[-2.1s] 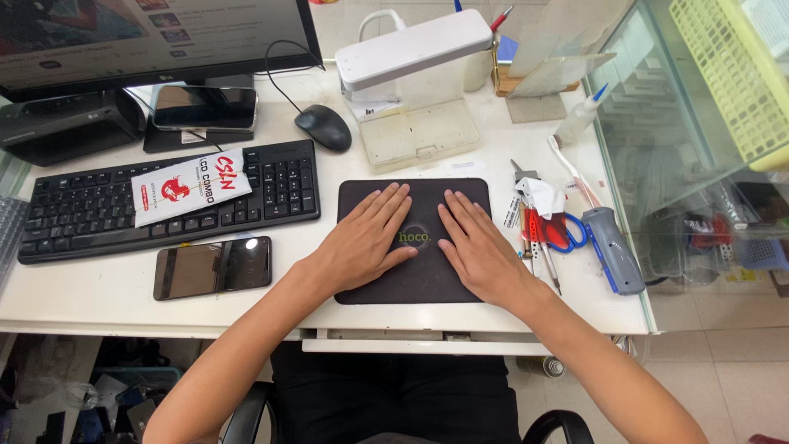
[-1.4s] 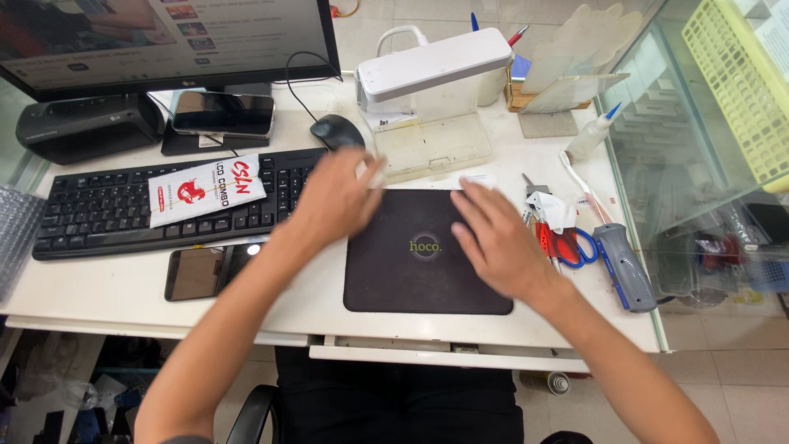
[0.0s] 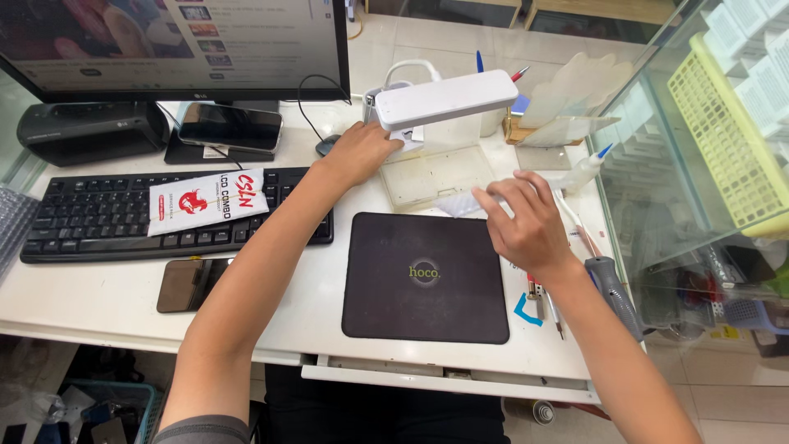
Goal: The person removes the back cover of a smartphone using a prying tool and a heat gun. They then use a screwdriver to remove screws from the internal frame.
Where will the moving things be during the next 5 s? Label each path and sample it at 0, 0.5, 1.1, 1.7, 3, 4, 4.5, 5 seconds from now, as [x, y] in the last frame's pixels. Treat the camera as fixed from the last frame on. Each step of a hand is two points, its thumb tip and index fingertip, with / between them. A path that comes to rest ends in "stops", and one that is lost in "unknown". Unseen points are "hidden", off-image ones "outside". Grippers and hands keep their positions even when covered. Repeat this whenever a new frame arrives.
black smartphone: [191, 285] [191, 285] [191, 285] [191, 285] [191, 285] [276, 285] [441, 266] [444, 267]
bubble wrap sleeve: [469, 202] [470, 209] [609, 200] [624, 200] [608, 203] stops
left hand: [382, 153]/[401, 148] [388, 153]/[401, 150] [375, 160]/[403, 146] [375, 164]/[408, 152] [378, 163]/[406, 157] [279, 325]/[292, 251] [418, 310]/[421, 247] [411, 295]/[421, 252]
right hand: [497, 208]/[476, 188] [498, 217]/[481, 202] [629, 209]/[634, 186] [653, 216]/[668, 189] [625, 219]/[636, 198] [613, 235]/[622, 216] [555, 253]/[557, 229] [555, 233]/[550, 222]

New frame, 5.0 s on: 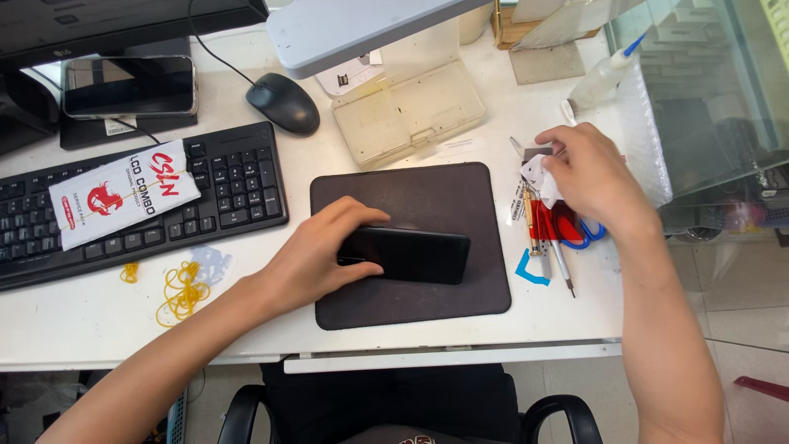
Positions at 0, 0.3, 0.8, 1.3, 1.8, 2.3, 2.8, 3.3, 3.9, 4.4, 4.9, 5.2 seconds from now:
black VTECH metal pry blade: [538, 153] [571, 129] [551, 191] [518, 205] [506, 231] [460, 248] [460, 250] [456, 259] [460, 248] [455, 253] [461, 242] [461, 242]
crumpled white tissue: [542, 179] [560, 157] [538, 189] stops
left hand: [375, 273]/[380, 221] [394, 288]/[395, 231] [393, 287]/[391, 233] [392, 285]/[390, 232] [393, 287]/[394, 231] [395, 285]/[397, 233] [396, 287]/[398, 236] [396, 288]/[398, 238] stops
right hand: [549, 161]/[543, 145] [578, 135]/[583, 127] [578, 130]/[583, 127] [519, 219]/[520, 186] [504, 226]/[507, 210] [467, 250]/[465, 239] [467, 254]/[465, 241] [461, 266]/[460, 256] [468, 257]/[460, 244] [467, 264]/[460, 249] [460, 255]/[460, 243] [461, 249]/[458, 240]

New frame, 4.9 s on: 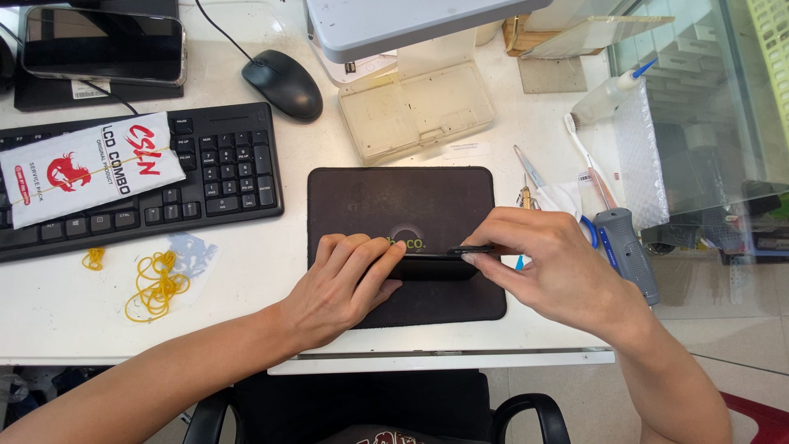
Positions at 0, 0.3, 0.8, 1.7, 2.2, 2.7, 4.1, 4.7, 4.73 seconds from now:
black VTECH metal pry blade: [470, 250] [471, 250] [469, 250] [492, 278] [488, 279] [485, 273] [482, 263] stops
right hand: [470, 264]/[470, 251] [472, 258]/[468, 248] [470, 255]/[470, 245] [506, 276]/[497, 262] [502, 284]/[491, 269] [501, 279]/[490, 261] [496, 276]/[489, 255] [506, 281]/[491, 256] [503, 279]/[491, 257]

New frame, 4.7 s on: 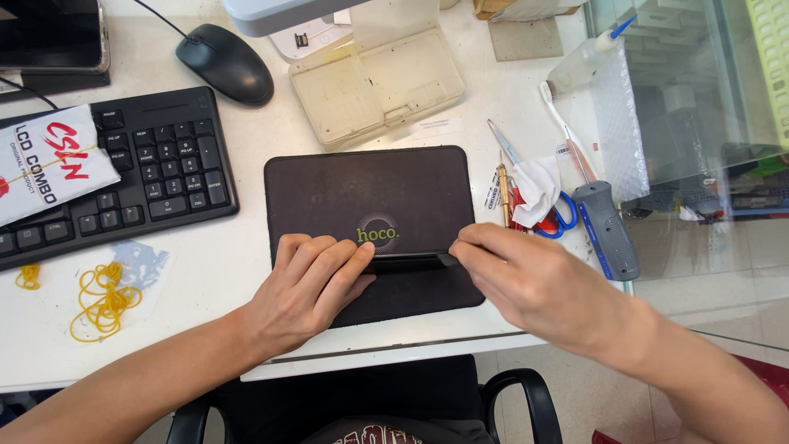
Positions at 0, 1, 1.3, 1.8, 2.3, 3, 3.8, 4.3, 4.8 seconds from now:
black VTECH metal pry blade: [450, 259] [452, 247] [449, 238] [456, 237] stops
crumpled white tissue: [536, 190] [536, 190] [536, 190] [536, 190] [539, 174] [555, 181] stops
thin white plastic pry card: hidden hidden hidden hidden hidden hidden [571, 292] [512, 273] [478, 263]
blue L-shaped plastic piece: [500, 254] [500, 254] [500, 254] [500, 254] [500, 254] [504, 259] [507, 264] [487, 237] [487, 237]
left hand: [368, 284]/[372, 249] [366, 280]/[373, 248] [375, 273]/[385, 221] [382, 268]/[429, 247] [376, 265]/[425, 252] [379, 268]/[424, 248] [385, 270]/[427, 250] [390, 275]/[431, 256] [393, 277]/[431, 254]
right hand: [475, 273]/[461, 250] [454, 260]/[442, 241] [447, 253]/[433, 228] [500, 237]/[478, 178] [543, 200]/[533, 182] [491, 299]/[478, 259] [577, 301]/[592, 293] [514, 276]/[516, 259] [481, 267]/[488, 257]

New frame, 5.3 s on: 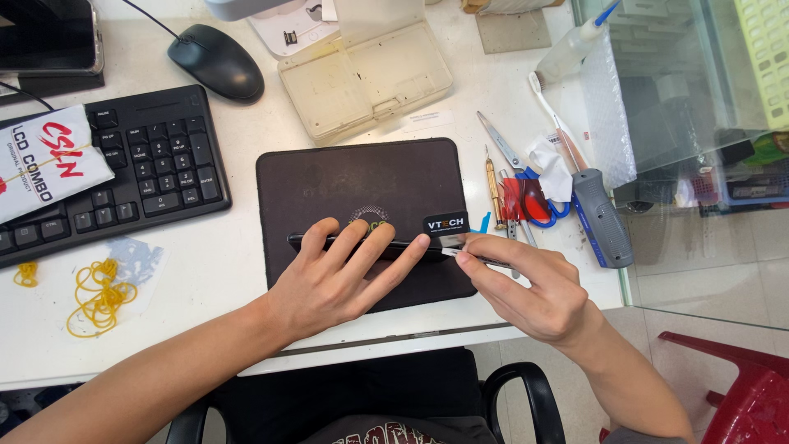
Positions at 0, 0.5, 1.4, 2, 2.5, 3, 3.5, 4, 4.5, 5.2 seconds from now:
black smartphone: [385, 250] [384, 249] [375, 236] [314, 222] [301, 208] [308, 221] stops
thin white plastic pry card: [462, 254] [455, 239] [431, 235] [384, 248] [389, 260] [410, 260] [411, 259] [410, 259] [406, 270] [387, 280]
left hand: [385, 266]/[425, 243] [383, 265]/[422, 239] [356, 243]/[323, 201] [304, 178]/[323, 167] [285, 161]/[319, 160] [304, 181]/[326, 171] [304, 178]/[328, 173] [305, 181]/[329, 176] [307, 182]/[328, 175] [299, 178]/[325, 176]
right hand: [465, 264]/[460, 253] [469, 249]/[470, 238] [442, 240]/[433, 228] [383, 249]/[394, 263] [393, 260]/[400, 271] [399, 260]/[400, 265] [400, 257]/[401, 263] [398, 261]/[399, 268] [389, 269]/[395, 275] [383, 284]/[395, 296]

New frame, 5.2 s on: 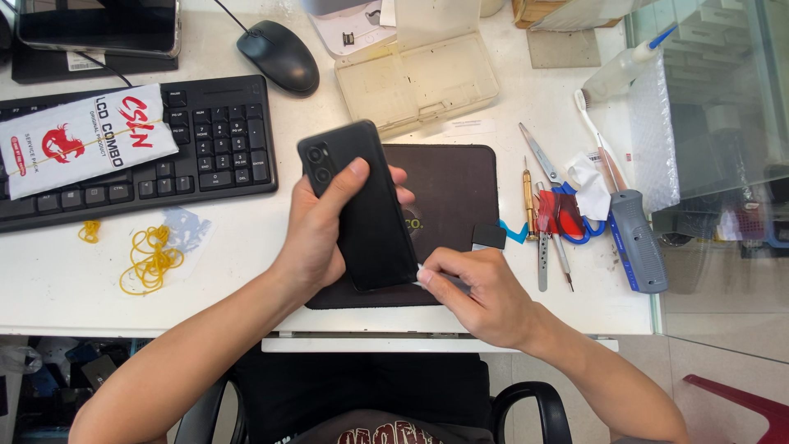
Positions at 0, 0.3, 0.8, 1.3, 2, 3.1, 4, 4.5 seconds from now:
black smartphone: [359, 205] [351, 196] [345, 221] [345, 228] [357, 242] [400, 221] [395, 237] [397, 240]
thin white plastic pry card: [425, 273] [423, 266] [421, 281] [417, 299] [417, 307] [490, 215] [445, 229] [438, 244]
left hand: [359, 163]/[381, 165] [339, 156]/[364, 153] [301, 189]/[341, 153] [252, 218]/[319, 160] [253, 256]/[316, 195] [374, 244]/[368, 201] [385, 238]/[386, 214] [389, 242]/[389, 216]
right hand: [422, 275]/[431, 290] [428, 260]/[427, 277] [426, 279]/[417, 295] [419, 286]/[411, 305] [420, 288]/[413, 242] [461, 196]/[436, 194] [437, 217]/[431, 169] [432, 239]/[427, 165]

